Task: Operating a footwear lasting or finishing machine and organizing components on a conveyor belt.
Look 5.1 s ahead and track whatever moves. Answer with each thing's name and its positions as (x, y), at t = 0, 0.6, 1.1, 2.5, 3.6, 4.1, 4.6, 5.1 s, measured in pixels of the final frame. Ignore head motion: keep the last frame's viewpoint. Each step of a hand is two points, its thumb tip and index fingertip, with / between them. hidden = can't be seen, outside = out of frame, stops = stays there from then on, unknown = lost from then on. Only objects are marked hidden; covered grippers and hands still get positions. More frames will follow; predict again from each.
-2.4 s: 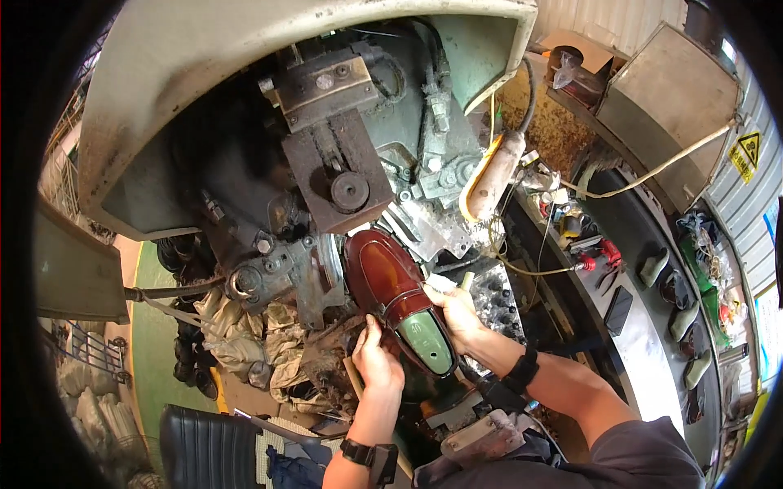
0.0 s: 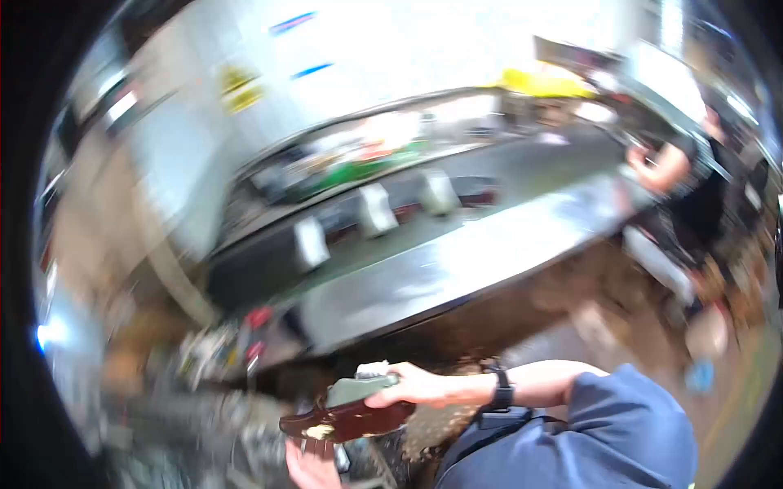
burgundy loafer on green last: (347, 413) (584, 169) (620, 136) stops
burgundy loafer on green last: hidden hidden hidden hidden (652, 155) (651, 168) (625, 134) (608, 123)
left hand: (290, 436)/(302, 422) (419, 319)/(419, 324) (456, 269)/(454, 269) (499, 263)/(481, 237) (464, 265)/(486, 243) (537, 205)/(530, 205) (590, 148)/(586, 159) (571, 151)/(580, 155)
right hand: (373, 404)/(361, 391) (567, 181)/(569, 187) (526, 201)/(538, 206) (643, 171)/(646, 175) (624, 178)/(625, 174) (648, 186)/(658, 185) (626, 163)/(625, 162) (607, 147)/(604, 135)

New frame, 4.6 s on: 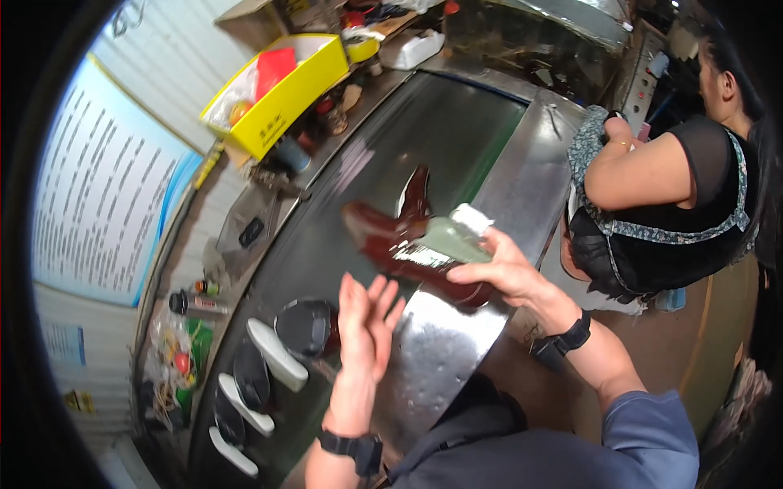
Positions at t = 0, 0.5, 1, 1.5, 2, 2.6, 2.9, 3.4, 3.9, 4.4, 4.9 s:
burgundy loafer on green last: (416, 251) (331, 370) (300, 375) (291, 376) (296, 388) (300, 393) (305, 391) (329, 379) (352, 363) (429, 314) (493, 265)
left hand: (352, 286)/(364, 277) (319, 338)/(340, 318) (315, 346)/(333, 326) (319, 336)/(338, 319) (323, 351)/(340, 339) (323, 357)/(340, 343) (326, 370)/(345, 354) (337, 341)/(358, 328) (325, 338)/(341, 316) (378, 314)/(389, 310) (350, 357)/(350, 351)
right hand: (454, 274)/(453, 224) (368, 404)/(348, 328) (339, 403)/(318, 341) (326, 404)/(308, 337) (328, 424)/(301, 364) (337, 429)/(307, 370) (343, 428)/(319, 375) (372, 398)/(340, 345) (388, 382)/(354, 330) (449, 320)/(451, 297) (515, 192)/(543, 182)

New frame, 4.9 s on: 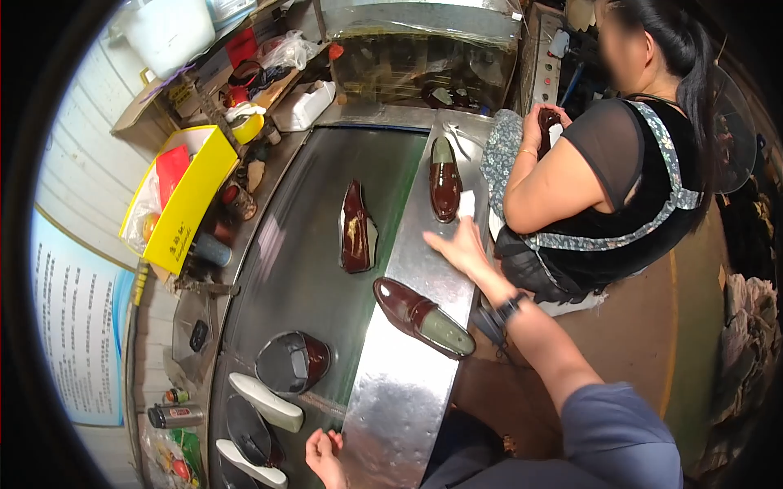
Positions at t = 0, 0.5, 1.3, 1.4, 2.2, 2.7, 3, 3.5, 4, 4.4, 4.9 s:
burgundy loafer on green last: (444, 178) (421, 204) (324, 447) (322, 455) (381, 377) (430, 287) stops
green shoe last with white insole: (266, 401) (266, 401) (266, 401) (266, 401) (266, 401) (287, 404) outside outside stops
burgundy leather shoe upper: (292, 362) (292, 362) (292, 362) (292, 362) (292, 362) (292, 362) (325, 325) (369, 488) outside stops
green shoe last with white insole: (251, 465) (251, 465) (251, 465) (251, 465) (251, 465) (251, 465) (251, 465) (251, 465) (262, 438) outside outside
burgundy leather shoe upper: (250, 432) (250, 432) (250, 432) (250, 432) (250, 432) (250, 432) (250, 432) (250, 432) (250, 432) (248, 386) outside
left hand: (322, 435)/(320, 430) (325, 412)/(319, 402) (367, 450)/(270, 419) (367, 455)/(269, 426) (301, 387)/(287, 378) (293, 405)/(290, 395) outside outside/(299, 482) (278, 432)/(267, 429) outside outside
right hand: (428, 238)/(457, 215) (429, 223)/(432, 213) (364, 441)/(323, 396) (362, 445)/(318, 405) (392, 383)/(395, 346) (339, 338)/(357, 309) (339, 319)/(345, 292) outside (292, 434)/(309, 409) (274, 397)/(292, 376) outside

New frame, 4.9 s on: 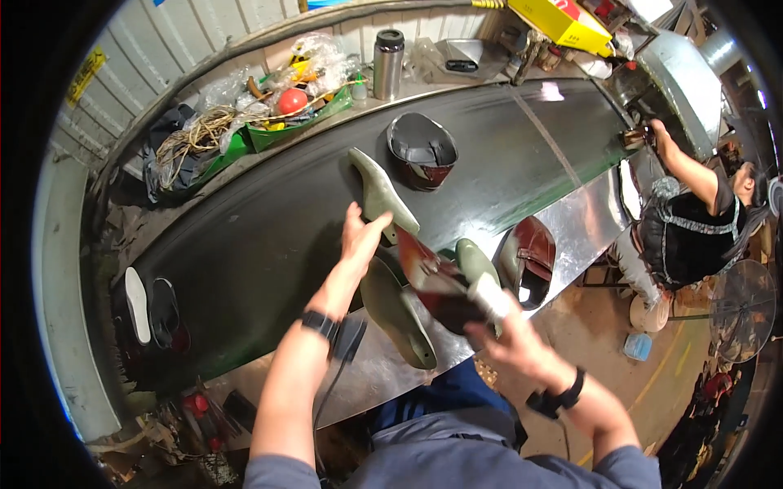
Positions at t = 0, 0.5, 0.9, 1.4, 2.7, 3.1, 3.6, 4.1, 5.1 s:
burgundy leather shoe upper: (438, 284) (454, 314) (454, 314) (454, 314) (454, 314) (454, 314) (454, 314) (454, 314) hidden
green shoe last with white insole: (382, 193) (365, 203) (338, 376) (315, 391) (364, 422) outside outside outside outside
burgundy leather shoe upper: (422, 150) (422, 150) (449, 138) (380, 178) (316, 409) outside outside hidden outside
left hand: (385, 214)/(354, 202) (357, 197)/(368, 201) (347, 390)/(331, 365) (306, 390)/(286, 380) (304, 362)/(289, 367) (270, 458)/(266, 459) outside outside outside
right hand: (467, 330)/(478, 301) (489, 249)/(493, 228) (447, 163)/(451, 165) (427, 165)/(431, 149) (383, 427)/(367, 402) (320, 461)/(326, 437) outside outside outside

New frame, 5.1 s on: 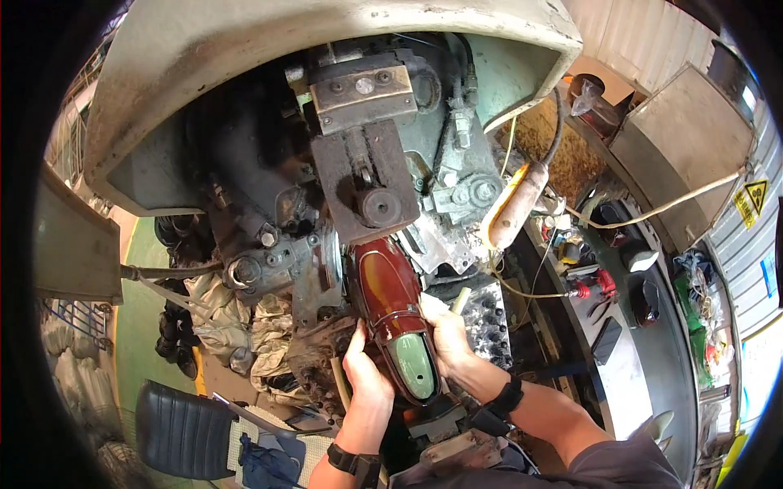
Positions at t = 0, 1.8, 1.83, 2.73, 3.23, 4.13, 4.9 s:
burgundy loafer on green last: hidden hidden hidden (399, 451) outside (692, 397) (704, 433)
left hand: (357, 322)/(374, 313) (364, 316)/(389, 302) (365, 317)/(391, 303) (419, 435)/(405, 413) (252, 407)/(289, 402) (623, 360)/(628, 366) (642, 448)/(641, 433)
right hand: (421, 304)/(410, 296) (435, 305)/(406, 314) (436, 305)/(407, 314) (465, 311)/(467, 297) outside/(426, 455) (693, 423)/(705, 382) (686, 441)/(683, 444)

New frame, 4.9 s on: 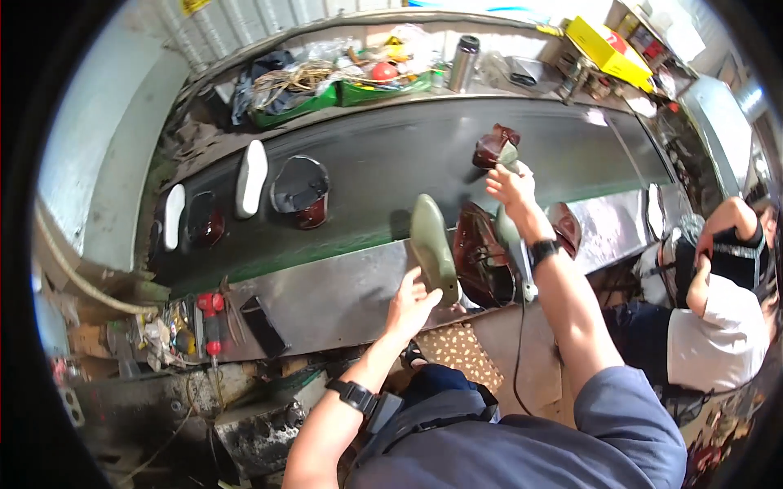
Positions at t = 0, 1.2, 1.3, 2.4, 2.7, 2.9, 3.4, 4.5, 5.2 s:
burgundy loafer on green last: (495, 148) (512, 163) stops
green shoe last with white insole: (433, 248) (359, 266) (353, 268) (353, 268) (353, 268) (353, 268) (353, 268) (375, 327) (403, 342)
burgundy leather shoe upper: (482, 256) (374, 307) (367, 317) (346, 345) (345, 348) (347, 352) (355, 345) (347, 301) (379, 301)
left hand: (441, 294)/(422, 271) (358, 297)/(395, 290) (341, 290)/(378, 287) (305, 302)/(343, 299) (309, 331)/(351, 332) (326, 347)/(356, 350) (348, 371)/(356, 369) (293, 260)/(349, 266) (354, 262)/(350, 269)
right hand: (495, 163)/(500, 161) (395, 343)/(395, 311) (389, 352)/(394, 328) (369, 363)/(361, 312) (387, 357)/(373, 313) (391, 360)/(377, 316) (398, 359)/(386, 303) (399, 366)/(393, 345) (397, 360)/(416, 317)

